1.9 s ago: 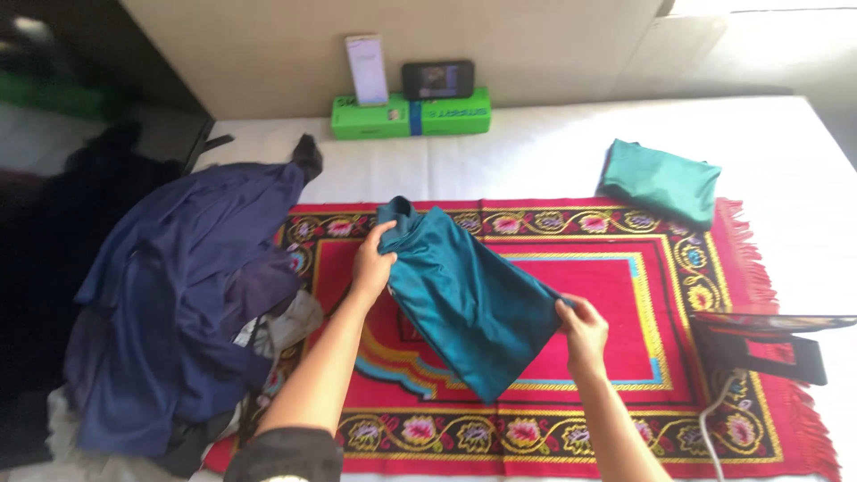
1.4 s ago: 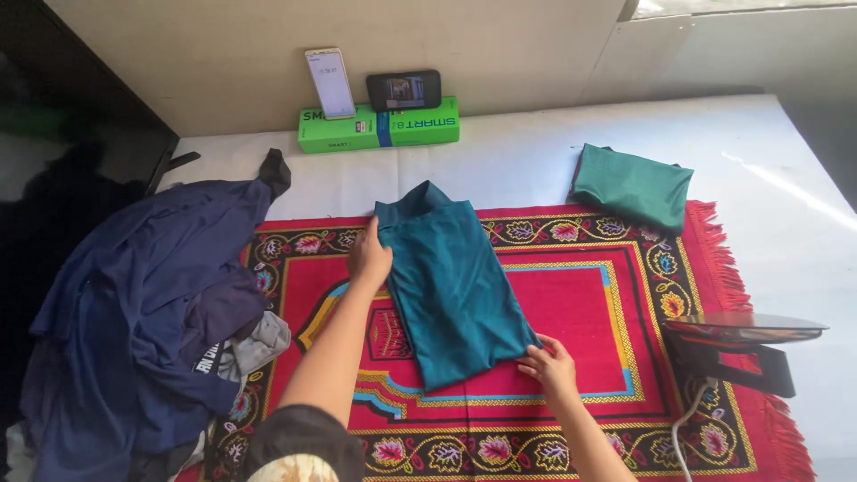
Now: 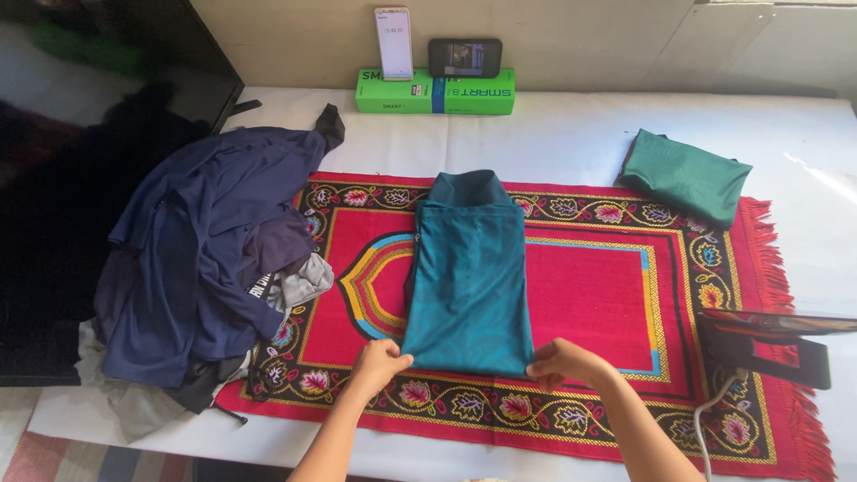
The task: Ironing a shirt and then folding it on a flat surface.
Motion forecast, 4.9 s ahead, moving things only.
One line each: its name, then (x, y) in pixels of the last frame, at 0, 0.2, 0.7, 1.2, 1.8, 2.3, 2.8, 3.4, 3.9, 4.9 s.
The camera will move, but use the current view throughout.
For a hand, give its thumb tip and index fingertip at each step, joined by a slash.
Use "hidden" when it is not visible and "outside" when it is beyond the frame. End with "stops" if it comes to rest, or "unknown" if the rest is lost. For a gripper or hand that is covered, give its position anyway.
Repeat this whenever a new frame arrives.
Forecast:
left hand: (411, 358)/(398, 359) (405, 378)/(393, 378) (418, 312)/(409, 310) (425, 269)/(416, 264) (420, 239)/(410, 224) (471, 266)/(463, 234) (434, 246)/(423, 221) (457, 296)/(444, 266) (450, 304)/(434, 274) (449, 335)/(433, 301)
right hand: (530, 367)/(536, 372) (533, 386)/(537, 391) (525, 300)/(527, 298) (520, 250)/(524, 246) (517, 225)/(522, 224) (471, 250)/(478, 223) (495, 245)/(513, 217) (465, 294)/(480, 262) (474, 300)/(493, 267) (597, 333)/(624, 312)

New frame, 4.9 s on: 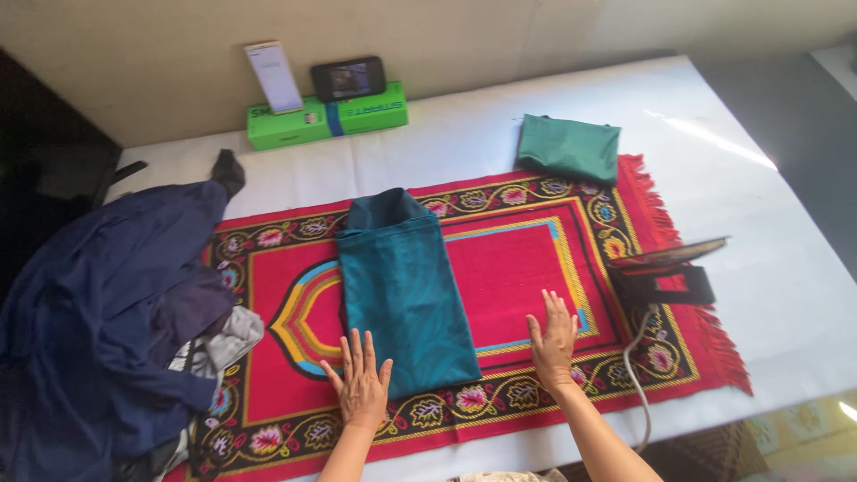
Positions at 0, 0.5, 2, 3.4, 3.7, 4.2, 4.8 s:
clothes iron: (662, 274) (662, 274) (425, 307) (413, 305) (415, 302) (407, 294) (420, 283)
left hand: (389, 361)/(365, 332) (430, 339)/(418, 306) (403, 379)/(390, 345) (394, 369)/(380, 337) (377, 308)/(362, 280) (382, 279)/(369, 255) (384, 278)/(371, 254)
right hand: (526, 318)/(545, 292) (664, 297)/(714, 303) (405, 294)/(422, 274) (400, 290)/(414, 264) (406, 296)/(417, 276) (398, 288)/(406, 261) (415, 271)/(428, 247)

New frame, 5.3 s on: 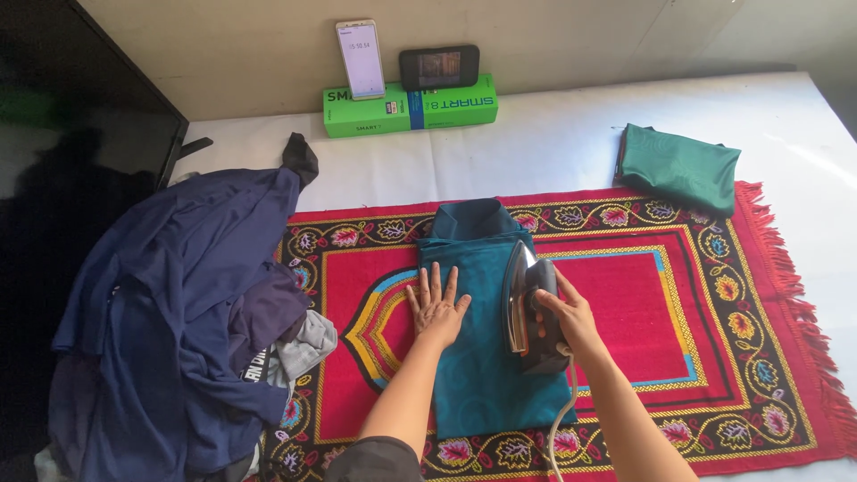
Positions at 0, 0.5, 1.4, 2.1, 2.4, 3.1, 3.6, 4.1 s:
clothes iron: (534, 309) (538, 308) (545, 331) (499, 343) (498, 357) (494, 364) (518, 388) (552, 376)
left hand: (467, 295)/(453, 266) (467, 295)/(453, 266) (449, 313)/(439, 280) (438, 343)/(427, 310) (437, 343)/(428, 310) (435, 351)/(426, 316) stops
right hand: (537, 295)/(548, 267) (541, 293)/(551, 265) (547, 319)/(560, 286) (495, 333)/(499, 297) (494, 347)/(500, 310) (492, 361)/(497, 328) (510, 387)/(513, 347) (547, 361)/(560, 329)

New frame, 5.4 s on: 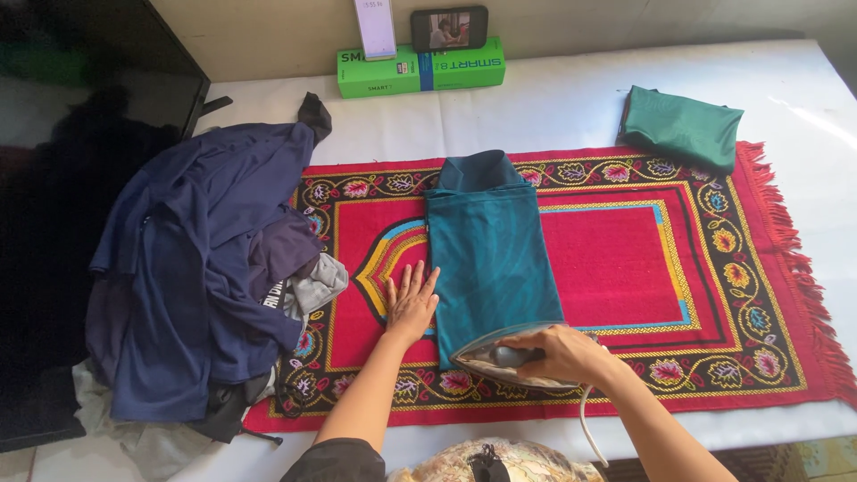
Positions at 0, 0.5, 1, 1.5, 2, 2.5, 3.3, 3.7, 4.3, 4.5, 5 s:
clothes iron: (520, 357) (531, 299) (512, 286) (522, 272) (538, 271) (537, 271) (499, 269) (506, 255) (517, 266) (520, 266) (530, 266)
left hand: (436, 297)/(436, 267) (481, 290)/(469, 257) (480, 299)/(468, 264) (478, 299)/(467, 265) (479, 299)/(468, 265) (477, 296)/(462, 264) (466, 238)/(452, 217) (467, 242)/(452, 218) stops
right hand: (522, 378)/(501, 339) (536, 296)/(540, 262) (512, 276)/(515, 246) (520, 257)/(532, 225) (536, 254)/(552, 222) (536, 260)/(552, 225) (496, 263)/(504, 228) (506, 245)/(522, 214) (516, 257)/(532, 223) (519, 257)/(537, 225) (530, 256)/(550, 224)

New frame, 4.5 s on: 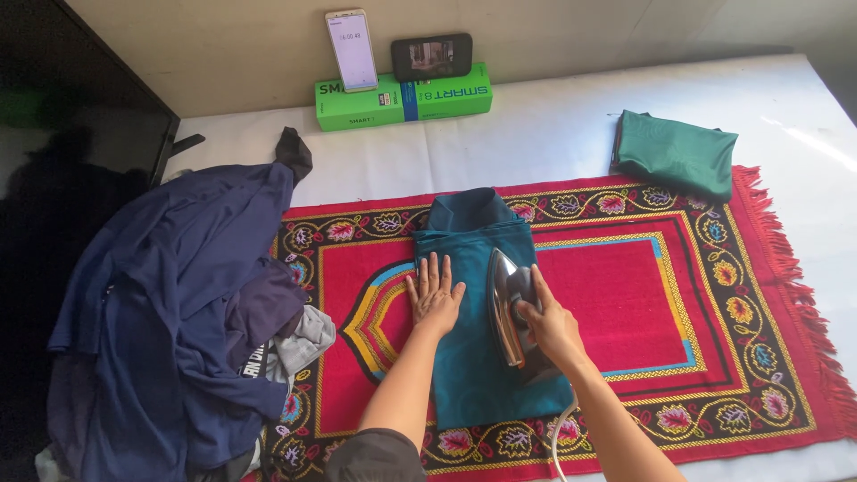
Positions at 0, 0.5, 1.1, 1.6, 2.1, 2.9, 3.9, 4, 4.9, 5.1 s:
clothes iron: (520, 313) (530, 313) (542, 321) (547, 327) (583, 345) (794, 278) (774, 316) (775, 316) (776, 326) (776, 326)
left hand: (462, 284)/(445, 255) (461, 284)/(445, 255) (462, 284)/(445, 256) (449, 303)/(438, 272) (427, 344)/(410, 314) (429, 359)/(412, 329) (428, 358)/(410, 330) (430, 360)/(414, 333) (485, 444)/(487, 412) (484, 439)/(488, 411)
right hand: (518, 304)/(535, 267) (530, 302)/(548, 265) (544, 308)/(564, 271) (548, 311)/(572, 274) (592, 333)/(590, 319) (791, 287)/(812, 274) (785, 319)/(801, 310) (784, 319)/(800, 311) (700, 365)/(739, 356) (604, 367)/(618, 342)

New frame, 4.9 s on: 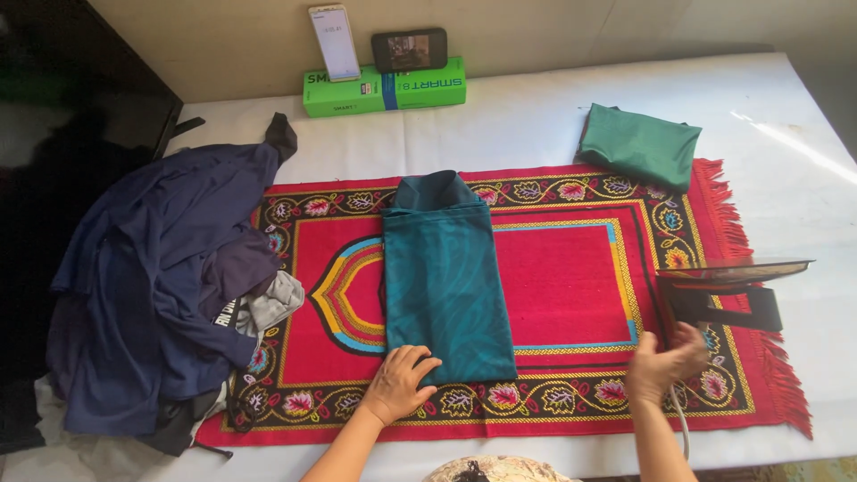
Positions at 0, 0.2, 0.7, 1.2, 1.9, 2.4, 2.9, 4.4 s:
left hand: (433, 390)/(436, 362) (434, 387)/(438, 361) (431, 375)/(430, 360) (388, 364)/(396, 349) (396, 291)/(390, 284) (390, 261)/(383, 259) (391, 255)/(382, 250) (458, 289)/(451, 259)
right hand: (649, 335)/(684, 327) (551, 329)/(562, 304) (478, 383)/(468, 354) (507, 345)/(502, 333) (505, 282)/(504, 284) (493, 245)/(501, 249) (491, 244)/(500, 249) (661, 199)/(652, 203)

